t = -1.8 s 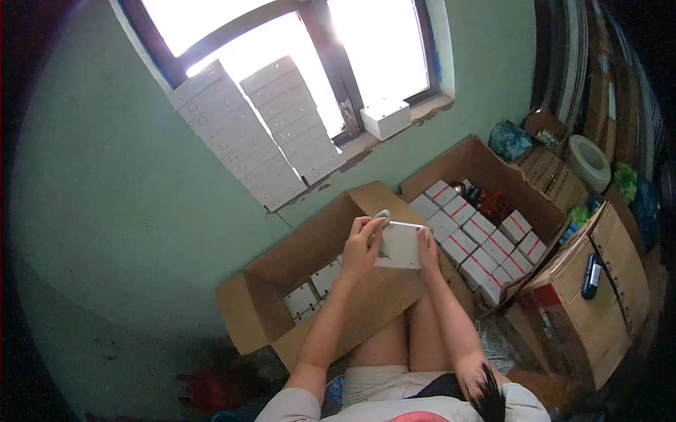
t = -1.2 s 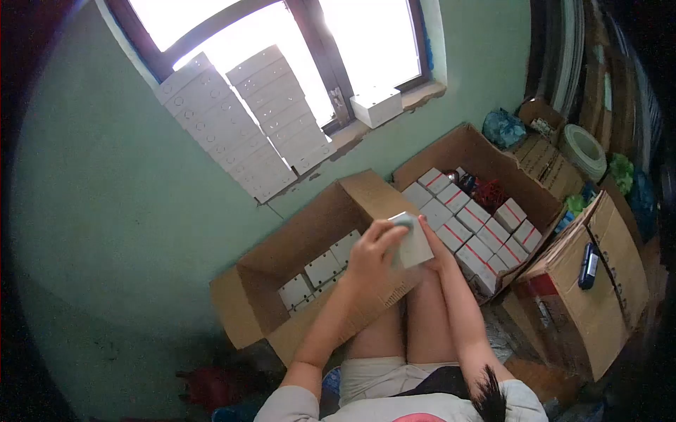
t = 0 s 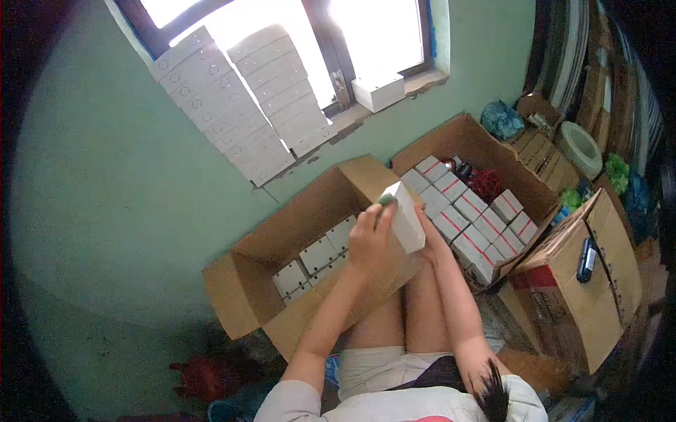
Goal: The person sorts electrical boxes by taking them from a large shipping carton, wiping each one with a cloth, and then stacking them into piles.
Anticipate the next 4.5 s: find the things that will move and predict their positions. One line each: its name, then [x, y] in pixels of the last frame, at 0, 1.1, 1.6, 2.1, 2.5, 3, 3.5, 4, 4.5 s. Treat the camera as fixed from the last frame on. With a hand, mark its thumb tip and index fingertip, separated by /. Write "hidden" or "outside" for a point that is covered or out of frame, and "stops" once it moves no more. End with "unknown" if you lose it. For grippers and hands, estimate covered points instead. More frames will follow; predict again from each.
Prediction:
green wiping cloth: [386, 199] [408, 227] [398, 217] [397, 217] [408, 238] [401, 242] [385, 227] [390, 217] [385, 216]
white electrical box: [405, 217] [401, 198] [406, 209] [402, 209] [394, 217] [386, 221] [382, 231] [387, 234] [389, 235]
left hand: [387, 224]/[393, 207] [404, 247]/[415, 235] [394, 238]/[403, 221] [394, 235]/[402, 220] [402, 259]/[414, 245] [394, 261]/[406, 250] [379, 248]/[391, 230] [383, 234]/[394, 222] [378, 231]/[386, 219]
right hand: [417, 206]/[401, 209] [420, 211]/[402, 211] [424, 215]/[408, 211] [419, 213]/[405, 214] [426, 200]/[404, 205] [412, 201]/[384, 213] [383, 210]/[376, 215] [403, 211]/[385, 215] [400, 212]/[384, 218]

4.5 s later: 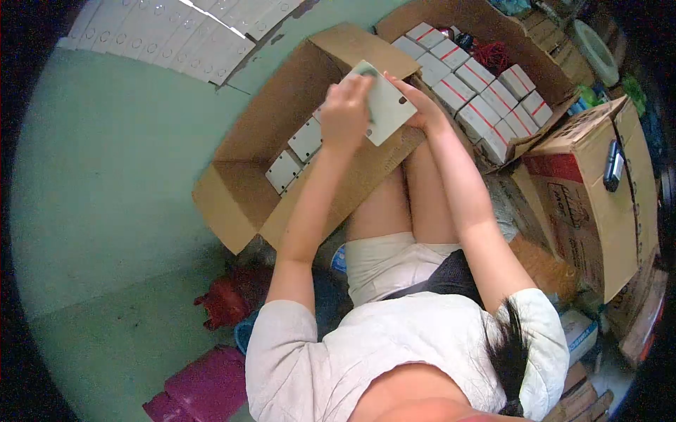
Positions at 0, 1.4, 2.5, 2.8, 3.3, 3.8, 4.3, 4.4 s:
green wiping cloth: [368, 78] [335, 111] [403, 110] [328, 147] [314, 153] [309, 145] [296, 156] [293, 182]
white electrical box: [378, 102] [365, 99] [364, 101] [379, 23] outside outside outside outside
left hand: [361, 97]/[369, 81] [333, 132]/[336, 110] [391, 140]/[405, 117] [321, 142]/[317, 122] [307, 148]/[302, 137] [309, 147]/[303, 134] [294, 150]/[288, 138] [291, 166]/[287, 159]
right hand: [389, 74]/[370, 83] [385, 87]/[370, 84] [394, 128]/[379, 97] [393, 42]/[405, 27] outside outside outside outside

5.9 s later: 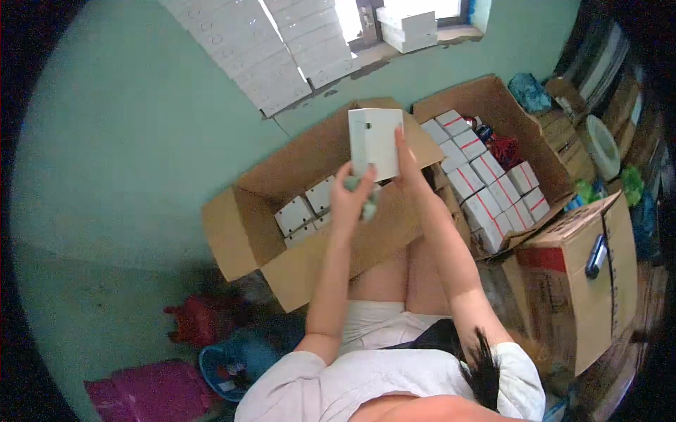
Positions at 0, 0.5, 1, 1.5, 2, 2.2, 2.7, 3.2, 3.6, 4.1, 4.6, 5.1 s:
green wiping cloth: [365, 196] [428, 182] [418, 186] [381, 146] [390, 163] [374, 183] [377, 210] [377, 198] [376, 194] [356, 172] [380, 170] [401, 192]
white electrical box: [376, 143] [401, 168] [398, 170] [392, 171] [380, 168] [374, 176] [379, 168] [370, 191] stops
left hand: [369, 170]/[359, 165] [411, 202]/[430, 190] [401, 208]/[427, 196] [378, 181]/[395, 162] [375, 188]/[394, 168] [364, 213]/[386, 198] [365, 224]/[383, 205] [369, 221]/[385, 212] [366, 212]/[382, 199] [360, 193]/[368, 177] [373, 196]/[384, 177] [380, 207]/[398, 194]
right hand: [396, 133]/[384, 135] [413, 150]/[388, 154] [412, 150]/[388, 156] [405, 153]/[381, 162] [397, 155]/[379, 166] [390, 162]/[376, 171] [400, 161]/[386, 156] [387, 174]/[373, 169] stops

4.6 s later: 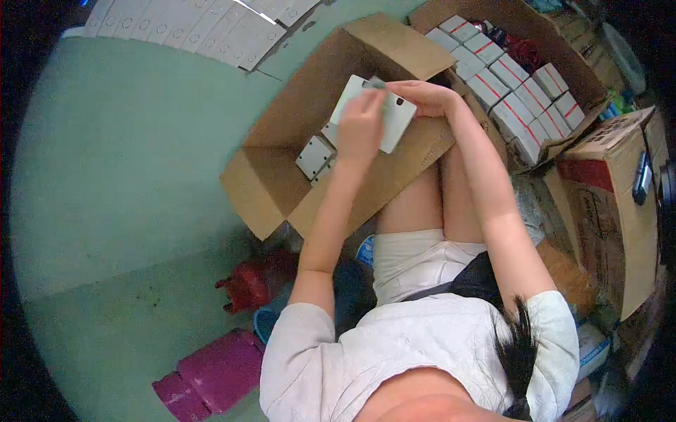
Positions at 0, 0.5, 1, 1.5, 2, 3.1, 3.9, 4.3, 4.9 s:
green wiping cloth: [376, 85] [407, 105] [396, 94] [348, 75] [378, 67] [384, 74] [387, 78] [365, 84] [357, 82]
white electrical box: [374, 113] [371, 111] [374, 110] [377, 105] [378, 83] [373, 101] [408, 96] [394, 106] [385, 104]
left hand: [376, 116]/[383, 93] [388, 127]/[404, 107] [395, 123]/[407, 108] [358, 98]/[359, 75] [376, 87]/[378, 59] [390, 83]/[386, 60] [390, 85]/[394, 63] [376, 94]/[379, 73] [362, 95]/[363, 74]
right hand: [390, 88]/[376, 91] [388, 87]/[373, 89] [390, 84]/[377, 87] [388, 82]/[371, 78] [396, 96]/[383, 67] [397, 97]/[383, 78] [425, 54]/[391, 68] [404, 79]/[377, 85] [372, 79]/[367, 61]

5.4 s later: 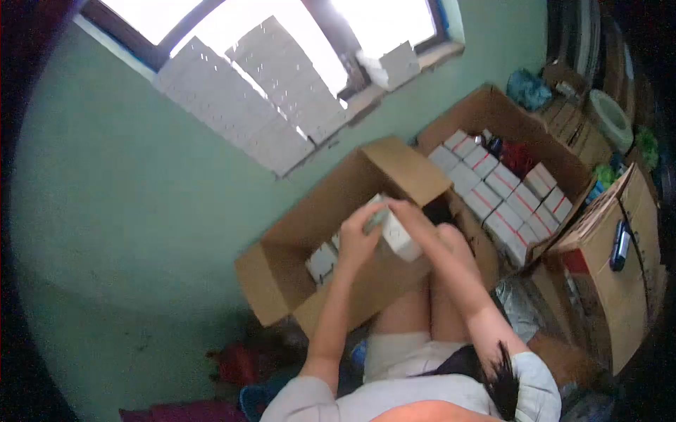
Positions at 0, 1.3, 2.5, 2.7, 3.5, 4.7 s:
green wiping cloth: [376, 216] [382, 210] [364, 190] [390, 223] [396, 228] [383, 214]
white electrical box: [395, 228] [414, 210] [378, 203] [376, 201] [390, 194] [386, 196]
left hand: [380, 225]/[383, 203] [377, 221]/[384, 199] [362, 210]/[372, 190] [377, 239]/[396, 228] [390, 232]/[403, 218] [386, 231]/[388, 213]
right hand: [392, 213]/[387, 209] [395, 195]/[388, 188] [378, 190]/[386, 201] [380, 192]/[389, 199] [406, 200]/[397, 188] [399, 206]/[393, 192]

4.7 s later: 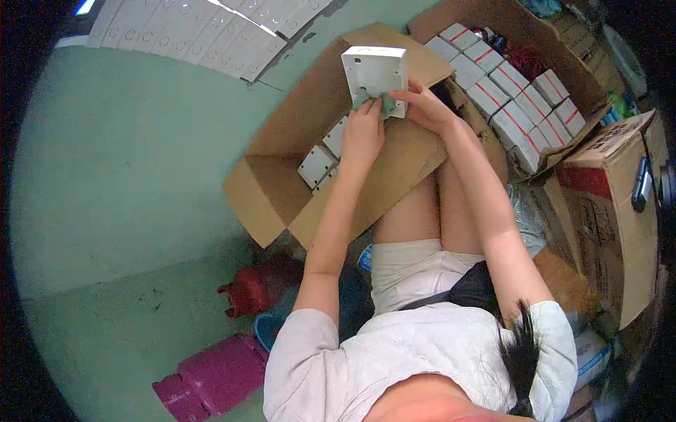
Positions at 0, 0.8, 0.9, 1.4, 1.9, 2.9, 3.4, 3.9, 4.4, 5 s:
green wiping cloth: [374, 102] [403, 100] [400, 105] [381, 67] [394, 93] [408, 96] [405, 76] [404, 82] [395, 75] [373, 60]
white electrical box: [376, 81] [380, 79] [374, 82] [370, 87] [382, 88] [390, 77] [380, 81] [381, 85] [381, 75] [388, 76]
left hand: [380, 122]/[380, 101] [401, 92]/[397, 85] [400, 101]/[395, 95] [390, 55]/[389, 60] [397, 123]/[406, 110] [409, 102]/[406, 90] [405, 70]/[395, 63] [402, 82]/[390, 69] [400, 77]/[381, 66] [361, 60]/[353, 42]
right hand: [393, 91]/[384, 77] [409, 79]/[394, 79] [405, 83]/[387, 83] [392, 88]/[383, 82] [431, 59]/[381, 74] [439, 60]/[395, 71] [429, 62]/[389, 73] [424, 64]/[389, 77] stops

